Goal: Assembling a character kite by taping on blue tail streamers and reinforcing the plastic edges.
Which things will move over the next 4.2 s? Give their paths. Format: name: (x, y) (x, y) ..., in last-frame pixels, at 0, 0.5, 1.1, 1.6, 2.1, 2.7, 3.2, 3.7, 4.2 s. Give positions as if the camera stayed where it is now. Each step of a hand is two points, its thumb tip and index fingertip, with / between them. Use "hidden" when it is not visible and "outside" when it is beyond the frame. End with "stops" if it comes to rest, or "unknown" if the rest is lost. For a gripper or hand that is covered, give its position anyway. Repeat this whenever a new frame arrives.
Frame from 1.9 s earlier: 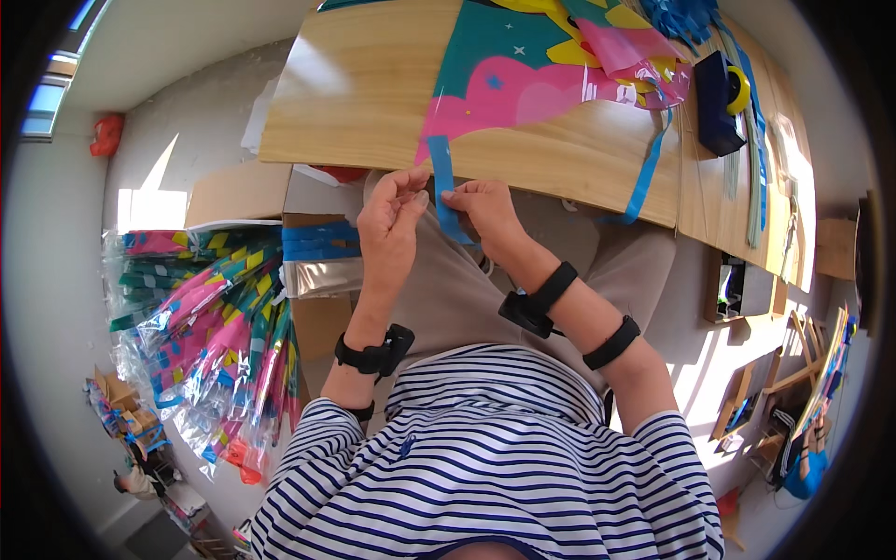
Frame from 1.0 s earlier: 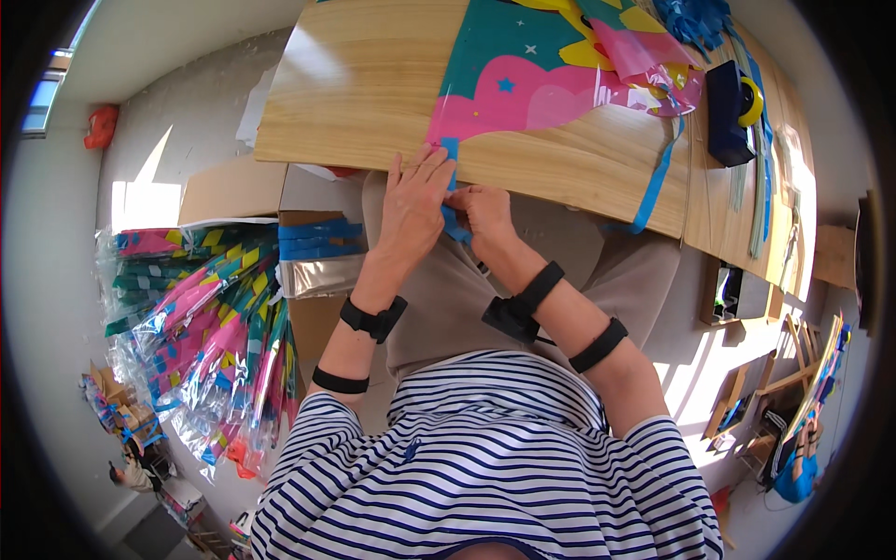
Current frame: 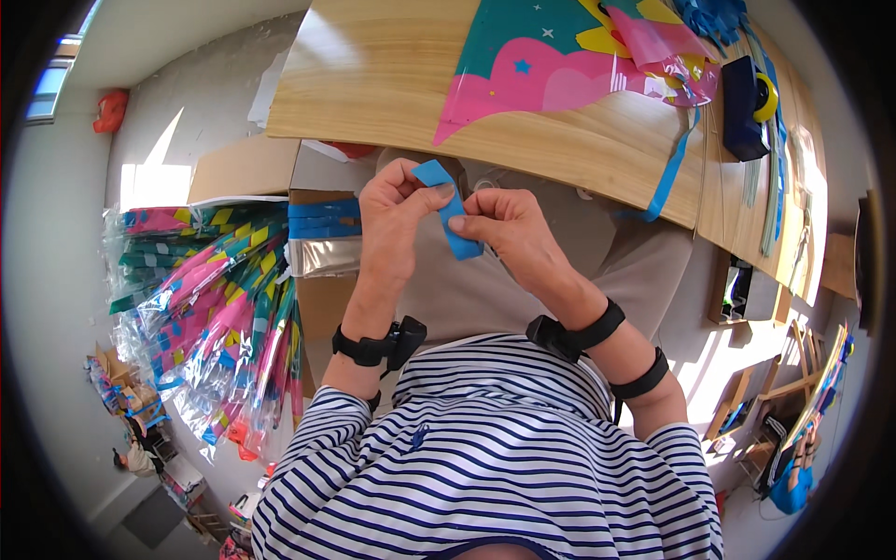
short blue streamer: (451, 210) (451, 195) (463, 190) (463, 190) (463, 210) (465, 193) (475, 199) (472, 190) (468, 189)
left hand: (444, 186)/(437, 181) (442, 153)/(432, 142) (455, 163)/(464, 140) (457, 163)/(464, 139) (456, 164)/(464, 137) (454, 166)/(466, 138) (453, 172)/(465, 140) (451, 183)/(459, 141) (444, 186)/(449, 142)
right hand: (454, 220)/(460, 229) (452, 209)/(454, 214) (456, 185)/(457, 188) (455, 189)/(454, 191) (454, 184)/(457, 189) (483, 157)/(477, 132) (482, 147)/(469, 116) (572, 118)/(578, 95) (760, 127)/(753, 133)

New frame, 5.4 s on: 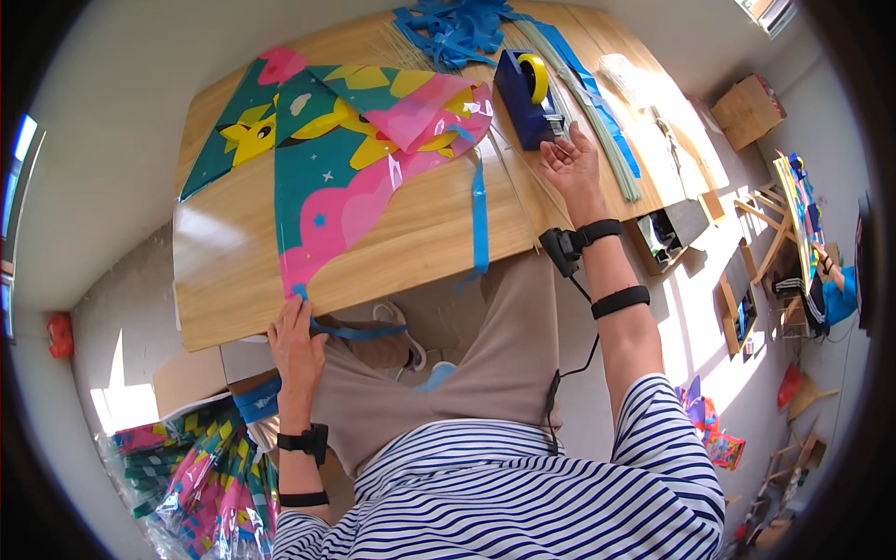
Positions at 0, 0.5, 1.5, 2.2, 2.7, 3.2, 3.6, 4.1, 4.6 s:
short blue streamer: (340, 333) (340, 333) (343, 340) (308, 289) stops
piece of clear tape: hidden (552, 131) (371, 199) (299, 275) stops
left hand: (321, 339)/(306, 305) (319, 340)/(305, 305) (331, 332)/(313, 301) (332, 327)/(314, 300) stops
right hand: (570, 127)/(558, 138) (555, 129)/(555, 132) (380, 202)/(385, 197) (315, 273)/(313, 267) (316, 267)/(314, 268) (317, 267)/(316, 265) (317, 265)/(316, 260) stops

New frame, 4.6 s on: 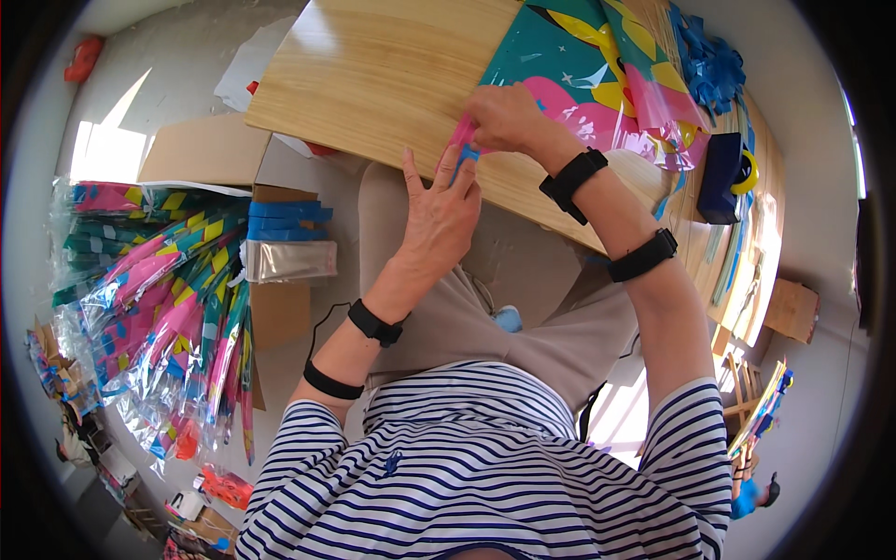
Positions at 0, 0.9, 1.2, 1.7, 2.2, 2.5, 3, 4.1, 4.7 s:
short blue streamer: (469, 154) (466, 180) (466, 180) (469, 157) (469, 161) (467, 173) (467, 173) (469, 158) (471, 165)
left hand: (464, 207)/(469, 182) (455, 217)/(459, 174) (447, 214)/(452, 179) (468, 217)/(467, 170) (467, 219)/(466, 173) (462, 219)/(460, 169) (453, 215)/(456, 161) (468, 217)/(471, 161) (465, 225)/(469, 173)
right hand: (481, 138)/(484, 124) (487, 117)/(494, 111) (491, 114)/(491, 111) (491, 113)/(490, 111) (478, 129)/(491, 124) (470, 117)/(475, 105) (472, 107)/(476, 92) (472, 143)/(482, 130) (473, 148)/(482, 134)

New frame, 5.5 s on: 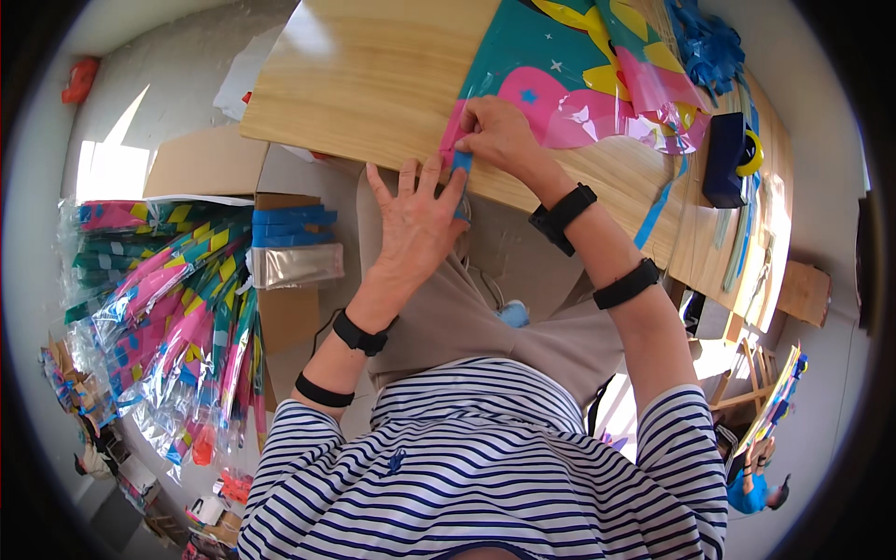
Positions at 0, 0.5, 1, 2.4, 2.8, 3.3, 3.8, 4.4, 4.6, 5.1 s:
Pikachu plastic kite sheet: (577, 56) (577, 56) (577, 56) (536, 25) (542, 41) (538, 51) stops
short blue streamer: (462, 157) (462, 154) (462, 154) (346, 82) stops
right hand: (462, 143)/(472, 129) (466, 129)/(471, 121) (462, 126)/(472, 115) (549, 119)/(567, 87) (671, 129)/(680, 125) (586, 182)/(608, 147) (664, 203)/(674, 196) (725, 260)/(729, 266) (729, 259)/(728, 266) (732, 262)/(732, 265)

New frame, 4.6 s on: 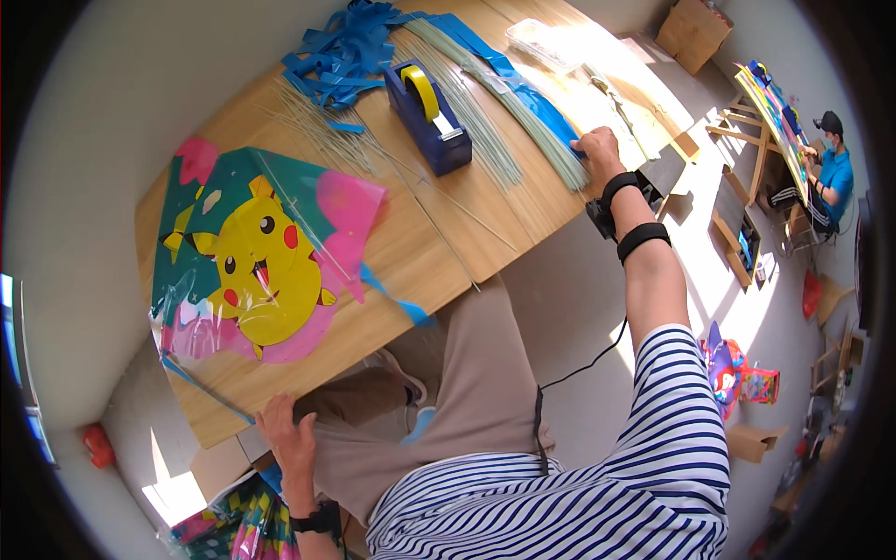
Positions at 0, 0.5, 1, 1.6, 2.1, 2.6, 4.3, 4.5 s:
long blue streamer: hidden hidden hidden hidden hidden hidden (582, 52) (619, 35)
left hand: (311, 419)/(291, 400) (315, 417)/(297, 398) (315, 419)/(298, 401) (314, 421)/(297, 402) (313, 421)/(297, 404) (313, 422)/(298, 405) (309, 411)/(292, 395) (305, 398)/(280, 377)
right hand: (573, 141)/(581, 147) (582, 135)/(585, 138) (579, 131)/(582, 140) (584, 125)/(584, 126) (588, 127)/(577, 125) (573, 142)/(583, 139) (648, 25)/(651, 30) outside

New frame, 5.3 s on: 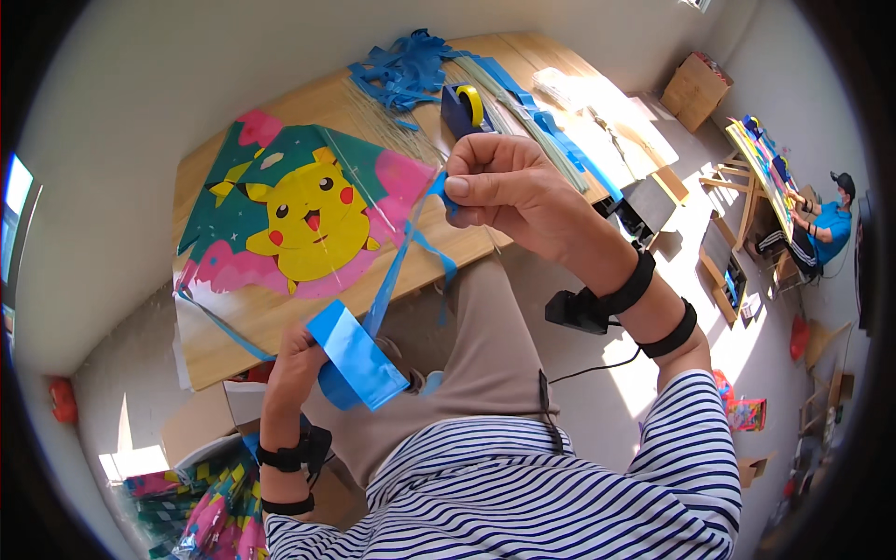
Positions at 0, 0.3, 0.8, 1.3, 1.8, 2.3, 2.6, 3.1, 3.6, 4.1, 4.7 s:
long blue streamer: (389, 280) (425, 232) (426, 279) (384, 245) (414, 312) (412, 330) (415, 333) (406, 342) (393, 314) (362, 343) (366, 376)
long blue streamer: (353, 357) (316, 318) (228, 161) (253, 187) stops
long blue streamer: (595, 171) (595, 171) (595, 171) (595, 171) (605, 188) (574, 132) (549, 107) (551, 115) hidden hidden hidden
left hand: (342, 334)/(348, 334) (263, 251)/(270, 248) (225, 125)/(222, 116) (405, 296)/(416, 275) (400, 353)/(406, 351) (413, 354)/(419, 356) (408, 356)/(413, 357) (408, 360)/(413, 358) (420, 343)/(422, 348) (301, 392)/(301, 393) (300, 376)/(288, 368)
right hand: (454, 179)/(459, 182) (548, 184)/(552, 185) (482, 248)/(488, 248) (392, 219)/(400, 219) (622, 201)/(627, 214) (588, 97)/(586, 99) (551, 23)/(547, 23) (575, 125)/(573, 135) (403, 287)/(394, 310) (476, 246)/(469, 251) (438, 320)/(450, 312)

